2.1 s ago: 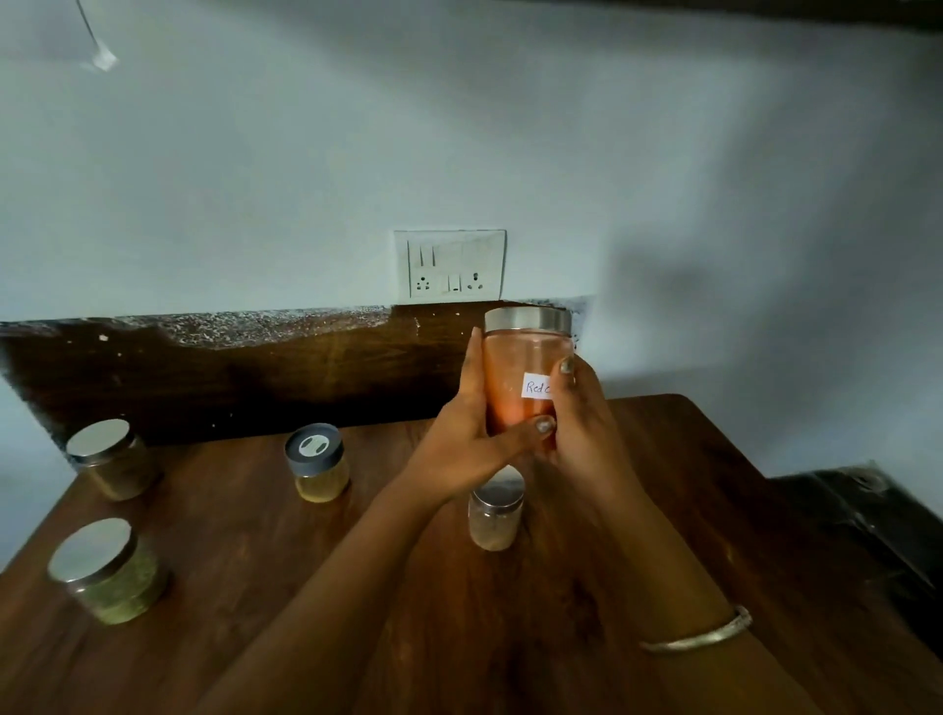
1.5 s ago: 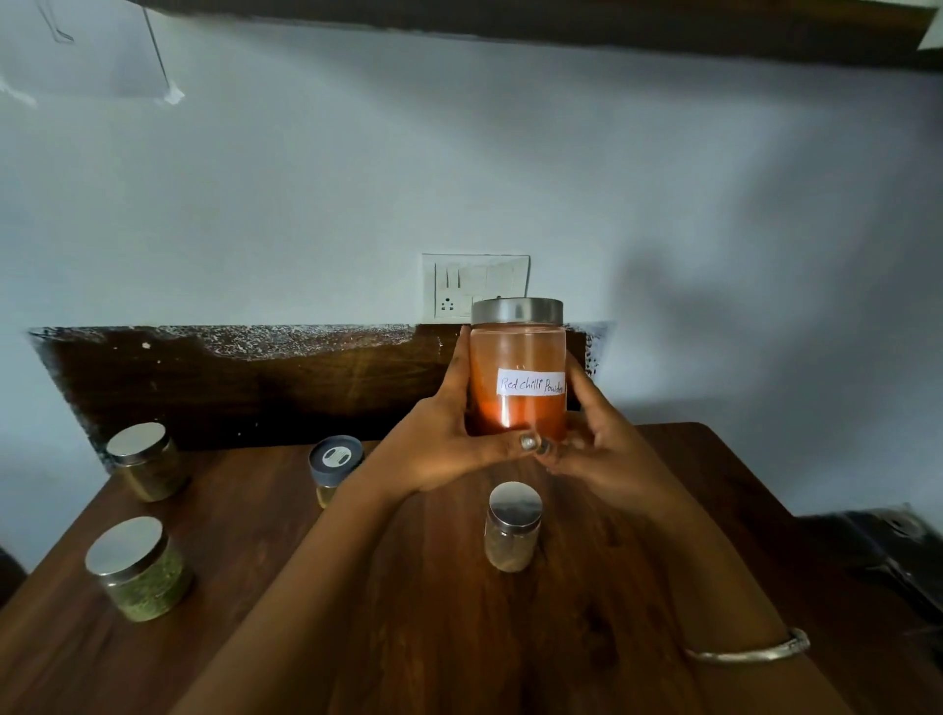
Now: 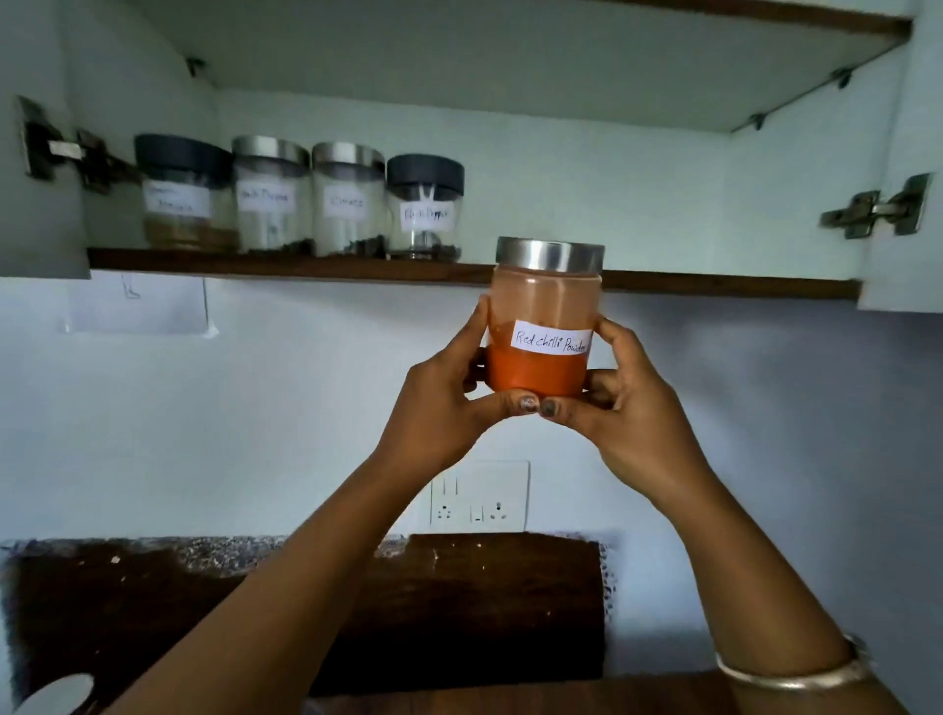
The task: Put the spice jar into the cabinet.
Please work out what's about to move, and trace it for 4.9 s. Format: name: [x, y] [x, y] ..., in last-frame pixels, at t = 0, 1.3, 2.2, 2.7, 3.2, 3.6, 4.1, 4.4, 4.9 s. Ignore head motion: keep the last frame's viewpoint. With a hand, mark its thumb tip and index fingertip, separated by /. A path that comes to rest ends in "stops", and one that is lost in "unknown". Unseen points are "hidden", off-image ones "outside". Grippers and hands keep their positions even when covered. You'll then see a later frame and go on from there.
red chilli powder jar with steel lid: [544, 317] [501, 210] stops
left hand: [538, 390]/[488, 284] [484, 250]/[473, 240] [497, 517]/[472, 440] outside outside outside outside/[431, 713] outside/[417, 700] outside/[435, 692]
right hand: [533, 393]/[580, 307] [505, 259]/[531, 265] [496, 518]/[510, 435] outside outside outside outside outside/[516, 703] outside/[535, 710]

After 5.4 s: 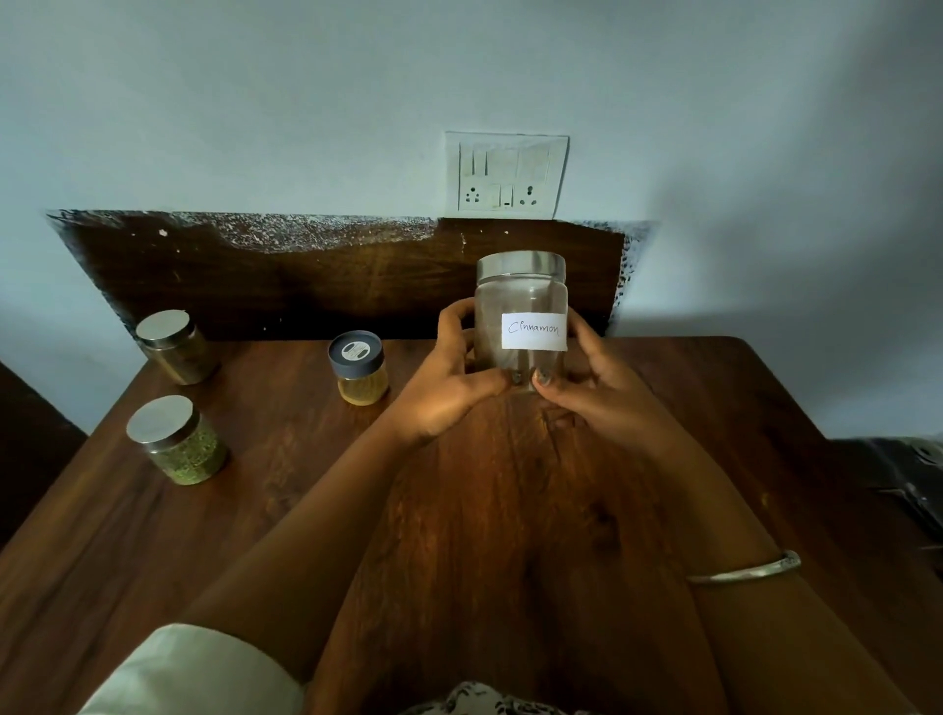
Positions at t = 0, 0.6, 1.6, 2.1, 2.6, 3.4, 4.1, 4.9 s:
cinnamon jar with steel lid: [522, 318] [539, 312] outside outside outside outside stops
left hand: [512, 381]/[486, 304] [546, 387]/[490, 272] outside outside outside outside [356, 330]/[318, 275] [357, 390]/[319, 345]
right hand: [527, 379]/[554, 297] [538, 367]/[575, 281] outside outside outside outside [359, 313]/[378, 248] [352, 388]/[382, 342]

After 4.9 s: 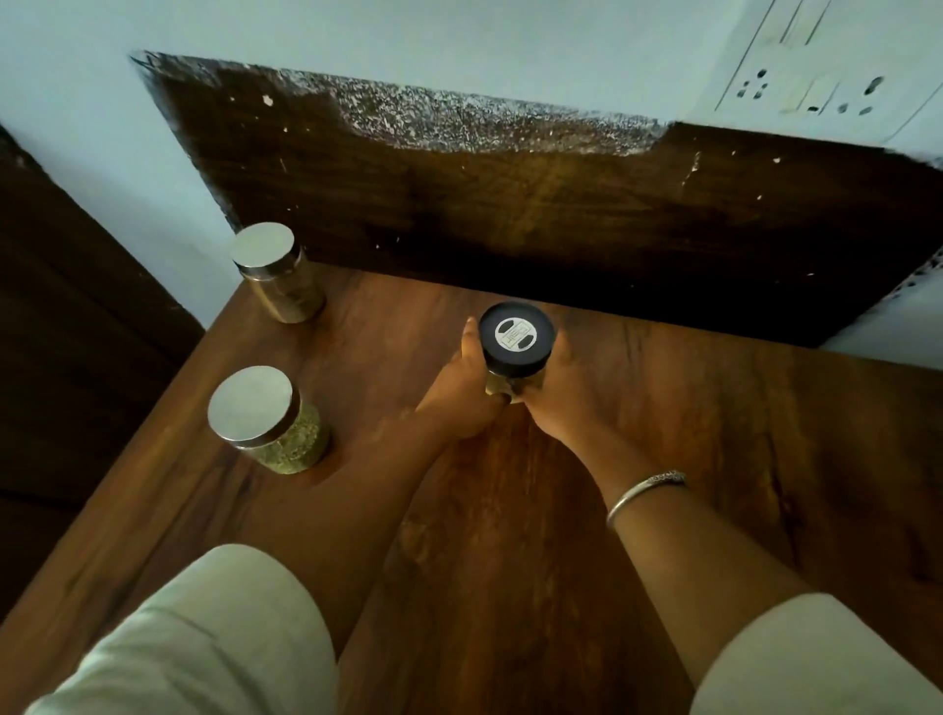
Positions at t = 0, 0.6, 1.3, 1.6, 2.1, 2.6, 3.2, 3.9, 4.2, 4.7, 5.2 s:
coriander powder jar with dark gray lid: [516, 351] [606, 348] outside outside outside hidden hidden hidden hidden hidden hidden
left hand: [509, 394]/[462, 313] [632, 431]/[520, 271] outside/[914, 341] outside outside outside unknown
right hand: [499, 386]/[549, 320] [582, 352]/[645, 302] outside outside outside unknown

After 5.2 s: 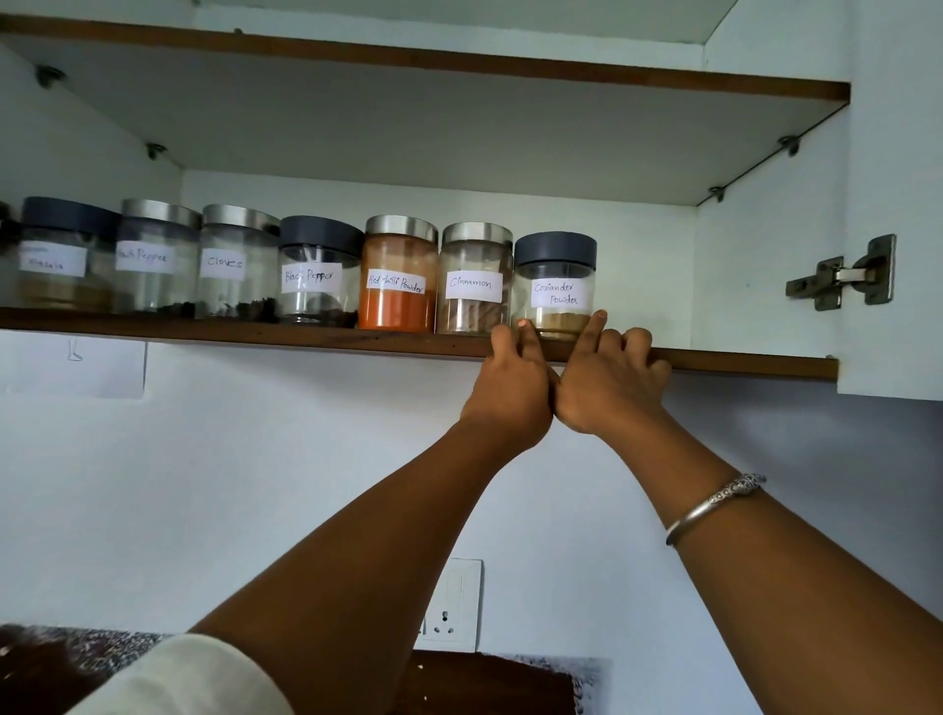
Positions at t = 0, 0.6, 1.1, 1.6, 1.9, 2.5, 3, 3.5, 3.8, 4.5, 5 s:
left hand: [537, 382]/[521, 320] [328, 552]/[334, 438] outside outside outside outside outside outside outside outside outside
right hand: [545, 369]/[604, 307] [323, 536]/[346, 438] outside outside outside outside outside outside outside outside outside

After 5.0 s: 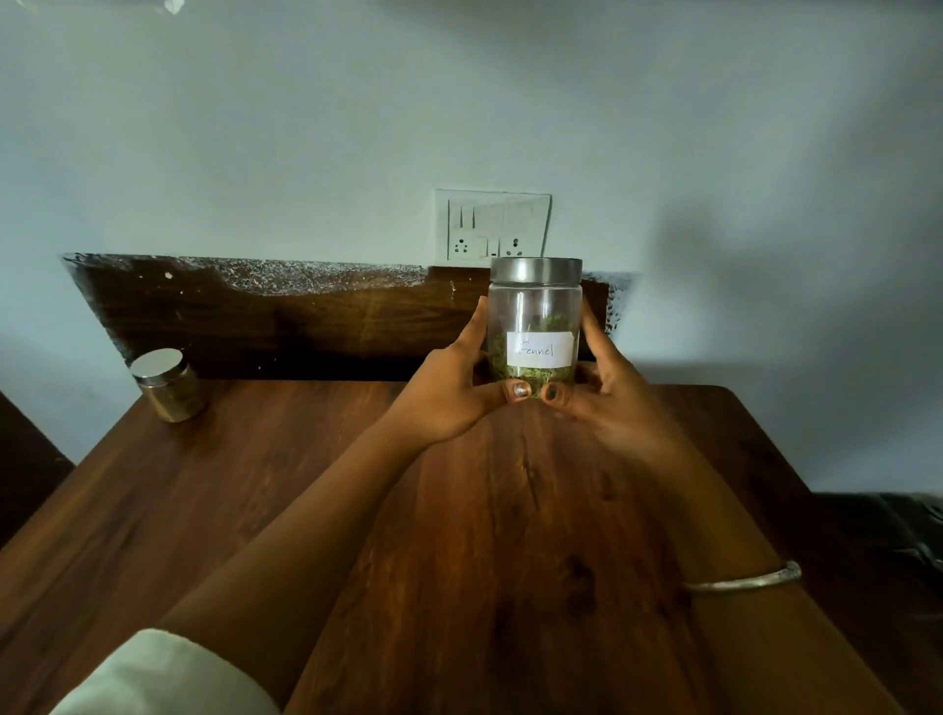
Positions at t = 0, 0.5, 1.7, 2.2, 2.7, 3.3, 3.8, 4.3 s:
green fennel jar with steel lid: [533, 327] [776, 65] outside outside outside hidden hidden hidden
left hand: [527, 380]/[488, 279] [707, 172]/[679, 64] outside outside [528, 113]/outside [202, 361]/[161, 305] [170, 395]/[140, 367] [174, 399]/[119, 362]
right hand: [533, 388]/[575, 293] [710, 185]/[791, 97] outside outside [517, 86]/outside [186, 359]/[203, 300] [160, 402]/[194, 355] [164, 397]/[184, 357]

